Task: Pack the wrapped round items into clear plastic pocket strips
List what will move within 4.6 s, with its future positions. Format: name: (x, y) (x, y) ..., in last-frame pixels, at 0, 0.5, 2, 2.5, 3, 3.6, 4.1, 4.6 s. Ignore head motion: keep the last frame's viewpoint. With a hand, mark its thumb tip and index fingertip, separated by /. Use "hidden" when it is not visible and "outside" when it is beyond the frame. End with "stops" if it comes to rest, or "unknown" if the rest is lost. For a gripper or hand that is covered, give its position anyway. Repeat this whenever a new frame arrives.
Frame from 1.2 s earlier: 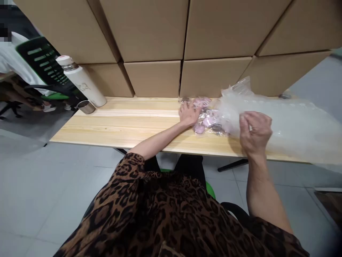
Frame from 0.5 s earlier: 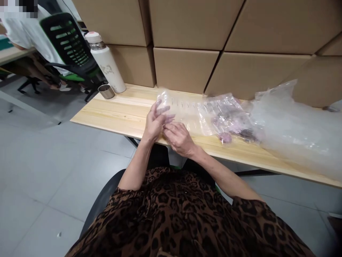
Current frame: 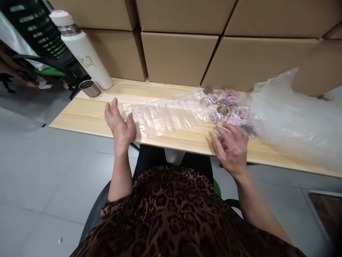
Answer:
clear plastic pocket strip: (166, 116) (166, 116) (166, 116) (166, 116) (166, 116) (166, 116) (176, 115) (175, 116)
wrapped pink round item: (218, 134) (221, 139) (196, 142) (208, 154) (215, 154) (213, 132) (163, 106) (162, 111)
wrapped pink round item: hidden (232, 125) (236, 153) (209, 153) (216, 152) (216, 129) (164, 104) (164, 110)
left hand: (131, 114)/(115, 98) (221, 155)/(222, 137) (201, 142)/(199, 137) (216, 156)/(212, 150) (218, 155)/(219, 141) (174, 130)/(175, 120) (133, 115)/(131, 116) (143, 124)/(136, 127)
right hand: (213, 138)/(214, 128) (219, 145)/(217, 136) (214, 156)/(214, 146) (216, 156)/(216, 149) (211, 163)/(211, 149) (211, 133)/(211, 135) (159, 102)/(165, 107) (158, 109)/(165, 110)

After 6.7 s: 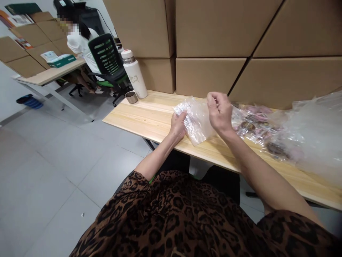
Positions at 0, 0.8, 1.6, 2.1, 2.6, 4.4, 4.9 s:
clear plastic pocket strip: (197, 120) (201, 118) (202, 108) (199, 122) (192, 119) (212, 158) (210, 153)
left hand: (190, 108)/(186, 109) (192, 113)/(193, 111) (187, 107)/(194, 106) (204, 111)/(198, 109) (194, 101)/(190, 103) (207, 165)/(210, 156) (210, 171)/(209, 165)
right hand: (205, 99)/(200, 101) (194, 126)/(194, 113) (199, 130)/(198, 110) (200, 126)/(201, 123) (193, 137)/(194, 130) unknown

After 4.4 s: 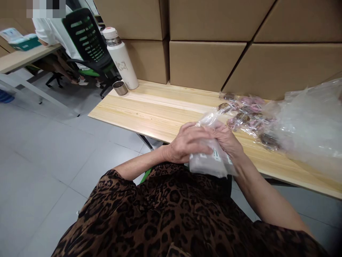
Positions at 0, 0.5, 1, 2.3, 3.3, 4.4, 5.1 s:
clear plastic pocket strip: (209, 151) (206, 147) (205, 152) (187, 121) (170, 89) (172, 84) (169, 86)
left hand: (205, 159)/(209, 150) (208, 166)/(208, 160) (200, 168)/(211, 172) (193, 116)/(180, 117) (171, 96)/(171, 88) (174, 89)/(171, 85) (188, 95)/(186, 89)

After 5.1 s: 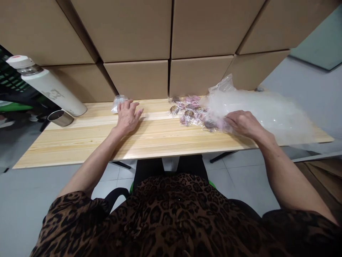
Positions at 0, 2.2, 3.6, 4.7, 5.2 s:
clear plastic pocket strip: (259, 116) (136, 141) (138, 137) (138, 137) (149, 137)
wrapped brown and pink round item: hidden hidden (157, 129) (163, 133) (143, 124)
wrapped pink round item: hidden hidden (181, 126) (161, 130) (143, 122)
left hand: (141, 109)/(139, 104) (104, 156)/(100, 147) (159, 127)/(155, 127) (162, 131)/(163, 124) (109, 134)/(97, 133)

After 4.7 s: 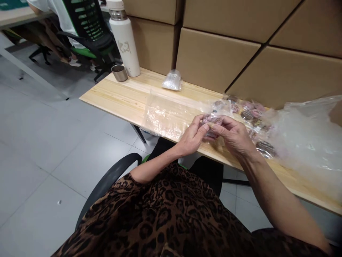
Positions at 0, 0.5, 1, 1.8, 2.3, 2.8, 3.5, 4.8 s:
clear plastic pocket strip: (179, 118) (184, 123) (212, 128) (205, 123) (213, 121) (209, 123) (214, 116) (215, 88)
wrapped brown and pink round item: (212, 126) (192, 107) (204, 117) (206, 116) (215, 114) (211, 113) (201, 106) (198, 101)
wrapped pink round item: (213, 121) (194, 105) (206, 115) (207, 115) (216, 113) (213, 112) (202, 106) (199, 101)
left hand: (216, 124)/(214, 117) (152, 102)/(142, 97) (187, 118)/(179, 120) (203, 106)/(197, 104) (216, 106)/(211, 106) (212, 108)/(210, 110) (212, 105)/(204, 103) (196, 96)/(198, 91)
right hand: (209, 126)/(210, 125) (185, 104)/(194, 110) (197, 114)/(207, 116) (199, 106)/(202, 109) (209, 99)/(209, 102) (204, 106)/(208, 103) (205, 108)/(203, 106) (222, 123)/(222, 124)

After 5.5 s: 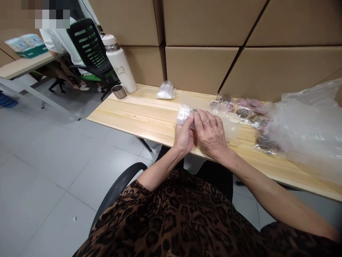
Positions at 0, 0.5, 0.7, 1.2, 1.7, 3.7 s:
clear plastic pocket strip: (198, 120) (199, 114) (202, 122) (211, 130) (196, 115) (208, 115)
wrapped brown and pink round item: (192, 116) (195, 123) (199, 122) hidden hidden hidden
wrapped pink round item: (193, 116) (196, 123) (200, 122) hidden hidden hidden
left hand: (193, 114)/(195, 112) (201, 129)/(198, 110) (201, 129)/(203, 110) (206, 117)/(204, 116) (175, 103)/(177, 100) (208, 125)/(207, 112)
right hand: (196, 127)/(189, 113) (205, 133)/(196, 119) (203, 135)/(203, 126) (204, 126)/(211, 120) (234, 124)/(233, 126) (199, 135)/(204, 111)

